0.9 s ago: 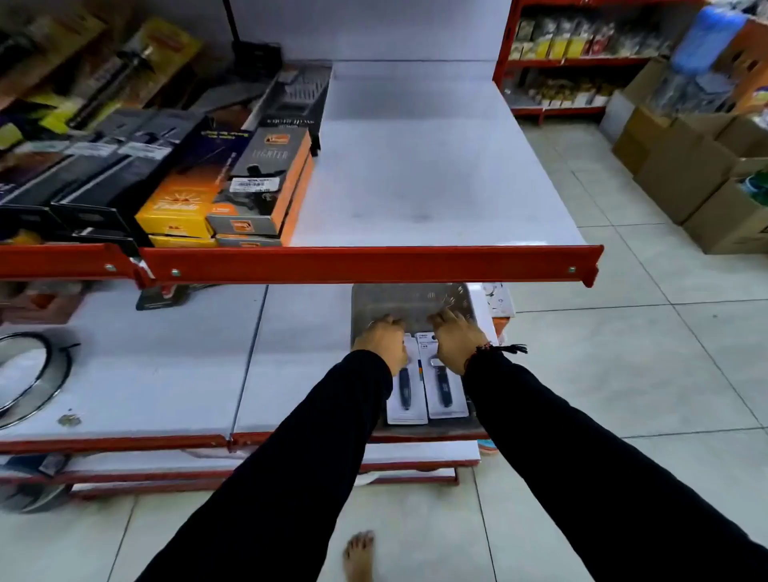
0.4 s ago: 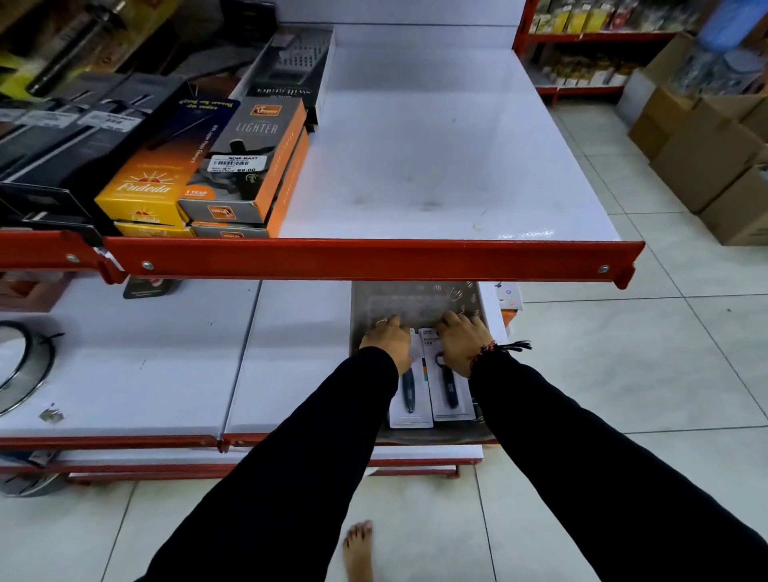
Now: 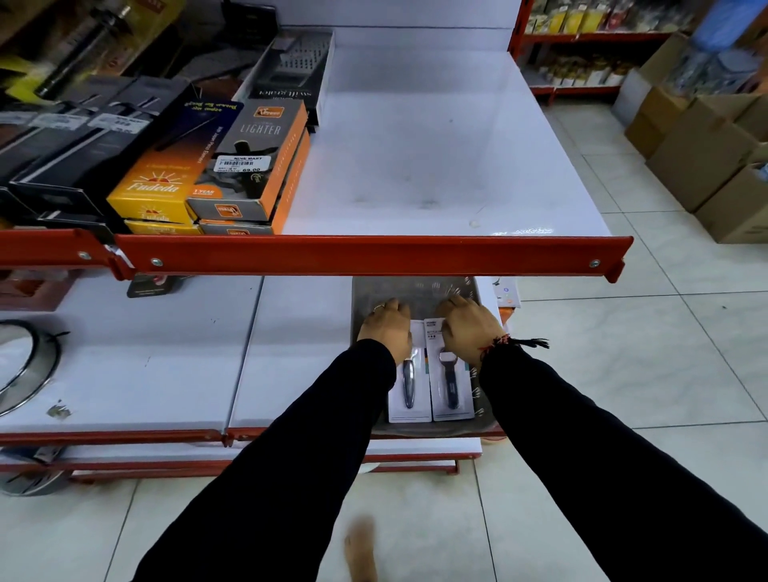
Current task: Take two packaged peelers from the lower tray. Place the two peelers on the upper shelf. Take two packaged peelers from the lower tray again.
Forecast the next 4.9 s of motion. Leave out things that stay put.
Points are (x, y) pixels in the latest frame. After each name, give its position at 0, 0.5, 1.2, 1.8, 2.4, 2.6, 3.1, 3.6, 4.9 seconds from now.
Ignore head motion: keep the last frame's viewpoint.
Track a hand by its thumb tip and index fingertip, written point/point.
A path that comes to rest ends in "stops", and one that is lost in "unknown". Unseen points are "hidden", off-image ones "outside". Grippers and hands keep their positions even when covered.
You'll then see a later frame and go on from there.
packaged dark-handled peeler: (408, 373) (417, 383) (334, 190) (337, 171) (346, 184) stops
packaged dark-handled peeler: (450, 371) (465, 373) (462, 172) (423, 177) (415, 201) stops
packaged white-handled peeler: hidden hidden (402, 372) (402, 372) (402, 372) (402, 372) (402, 372) (404, 373) (440, 304)
packaged white-handled peeler: hidden hidden (443, 373) (443, 373) (443, 373) (443, 373) (443, 373) (443, 371) (588, 298)
left hand: (402, 330)/(401, 314) (408, 332)/(412, 319) (297, 83)/(292, 37) (328, 123)/(323, 90) (358, 119)/(361, 113) (381, 160)/(388, 146) (390, 346)/(395, 323) (403, 346)/(395, 318) (415, 184)/(438, 158)
right hand: (449, 325)/(441, 312) (494, 338)/(464, 305) (515, 33)/(480, 22) (432, 124)/(419, 130) (431, 117)/(429, 106) (447, 184)/(443, 162) (454, 348)/(450, 331) (440, 345)/(436, 317) (630, 197)/(592, 183)

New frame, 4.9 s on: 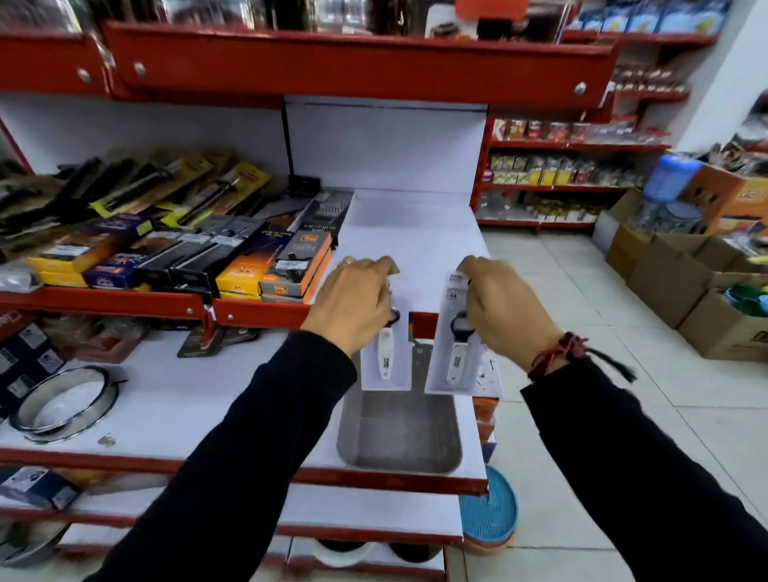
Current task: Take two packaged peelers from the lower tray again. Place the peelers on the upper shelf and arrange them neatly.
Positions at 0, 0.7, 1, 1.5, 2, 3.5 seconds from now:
packaged white-handled peeler: (385, 336) (435, 276) (434, 296) (436, 295) hidden (434, 291)
packaged white-handled peeler: (457, 336) (481, 275) (479, 294) (477, 296) hidden (476, 293)
left hand: (377, 279)/(391, 269) (426, 242)/(432, 238) (425, 260)/(433, 260) (409, 254)/(415, 252) (344, 278)/(349, 268) (443, 294)/(433, 277)
right hand: (479, 290)/(465, 284) (475, 236)/(472, 235) (471, 265)/(459, 260) (461, 254)/(452, 246) (392, 293)/(388, 272) (481, 297)/(466, 277)

